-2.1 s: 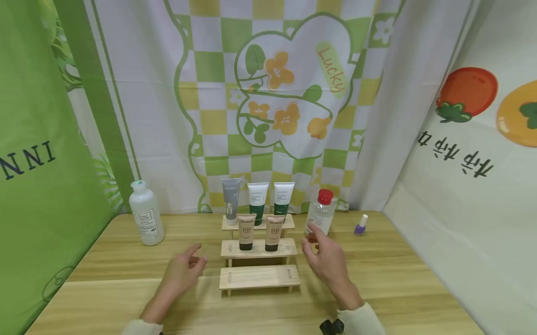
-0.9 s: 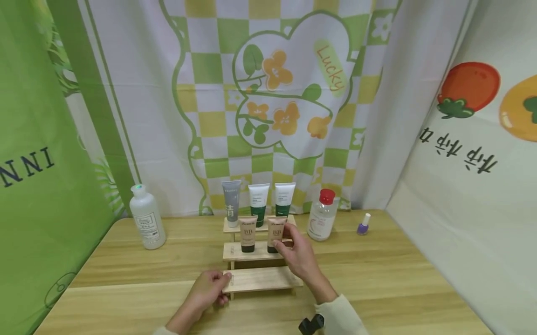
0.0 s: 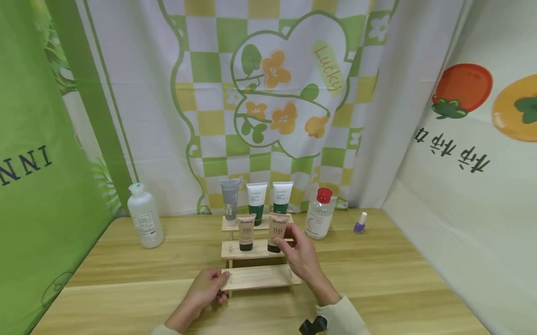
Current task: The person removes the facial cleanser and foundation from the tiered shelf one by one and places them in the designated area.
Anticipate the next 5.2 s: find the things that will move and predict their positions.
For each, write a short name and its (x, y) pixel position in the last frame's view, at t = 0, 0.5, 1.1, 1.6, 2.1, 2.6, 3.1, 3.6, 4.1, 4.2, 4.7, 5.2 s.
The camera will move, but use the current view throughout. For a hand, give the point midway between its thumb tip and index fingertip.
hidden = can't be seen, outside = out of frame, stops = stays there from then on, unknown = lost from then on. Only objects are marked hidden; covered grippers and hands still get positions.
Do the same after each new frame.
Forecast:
beige BB cream tube with black cap: (276, 233) (302, 237) (318, 256) (313, 268) (308, 273) (307, 275) stops
right hand: (280, 232) (305, 236) (320, 254) (315, 267) (312, 271) (310, 271) (314, 270) (317, 261) (295, 238) (284, 238) (255, 234) (249, 233)

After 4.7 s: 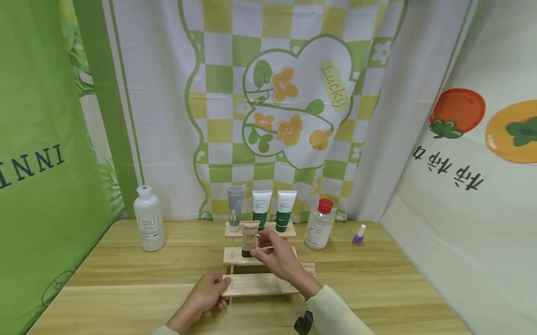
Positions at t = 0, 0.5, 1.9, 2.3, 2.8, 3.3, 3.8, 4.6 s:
beige BB cream tube with black cap: (249, 238) (250, 239) (294, 244) (305, 246) (320, 256) (329, 262) (331, 271) (330, 278)
right hand: (258, 240) (252, 239) (297, 243) (308, 245) (322, 255) (333, 261) (334, 269) (332, 276)

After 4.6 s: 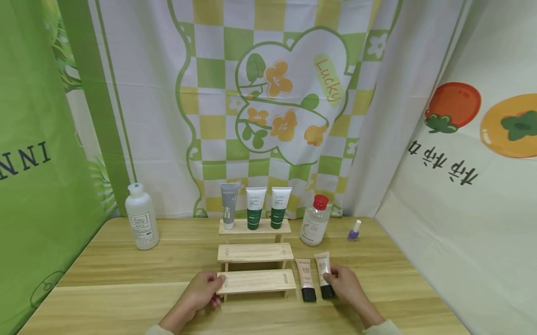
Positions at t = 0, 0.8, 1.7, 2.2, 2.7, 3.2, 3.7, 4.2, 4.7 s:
right hand: (328, 272) (326, 275) (333, 272) (324, 245) (312, 224) (292, 212) (282, 208) stops

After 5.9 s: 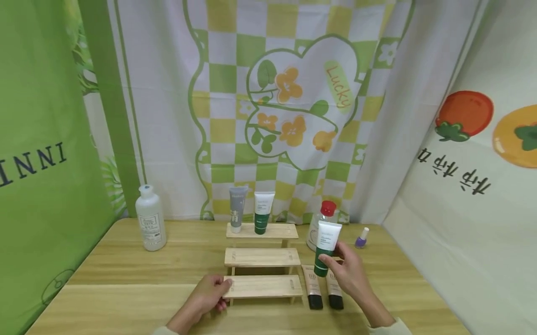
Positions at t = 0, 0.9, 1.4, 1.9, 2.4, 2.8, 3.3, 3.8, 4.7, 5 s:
white and green facial cleanser tube: (326, 248) (348, 263) (357, 271) (358, 276) (354, 278) (352, 279) stops
right hand: (325, 248) (348, 264) (357, 271) (358, 277) stops

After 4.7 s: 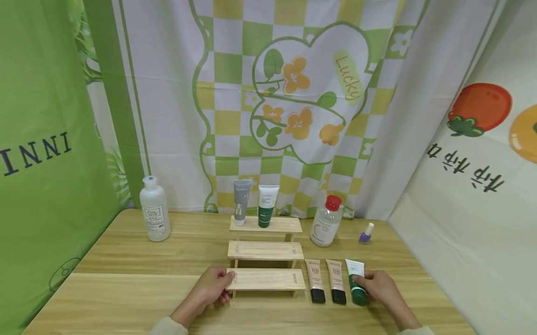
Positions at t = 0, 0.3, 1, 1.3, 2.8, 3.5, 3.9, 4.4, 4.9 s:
right hand: (359, 277) (360, 276) (361, 254) (349, 249) (301, 219) (281, 210) (274, 207) (269, 208) (269, 208)

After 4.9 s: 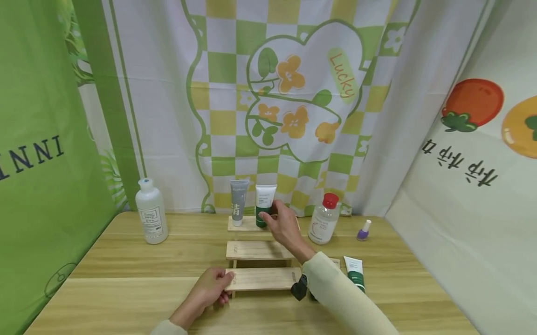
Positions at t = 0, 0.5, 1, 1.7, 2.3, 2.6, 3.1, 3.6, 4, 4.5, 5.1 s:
white and green facial cleanser tube: (264, 206) (266, 207) (277, 213) (306, 232) (320, 240) (329, 244) (349, 252) (362, 256) (373, 256) (379, 263) (377, 269)
right hand: (267, 208) (268, 208) (279, 215) (307, 235) (321, 243) (331, 246) (350, 255) (364, 259) (374, 260) (382, 266) (379, 270)

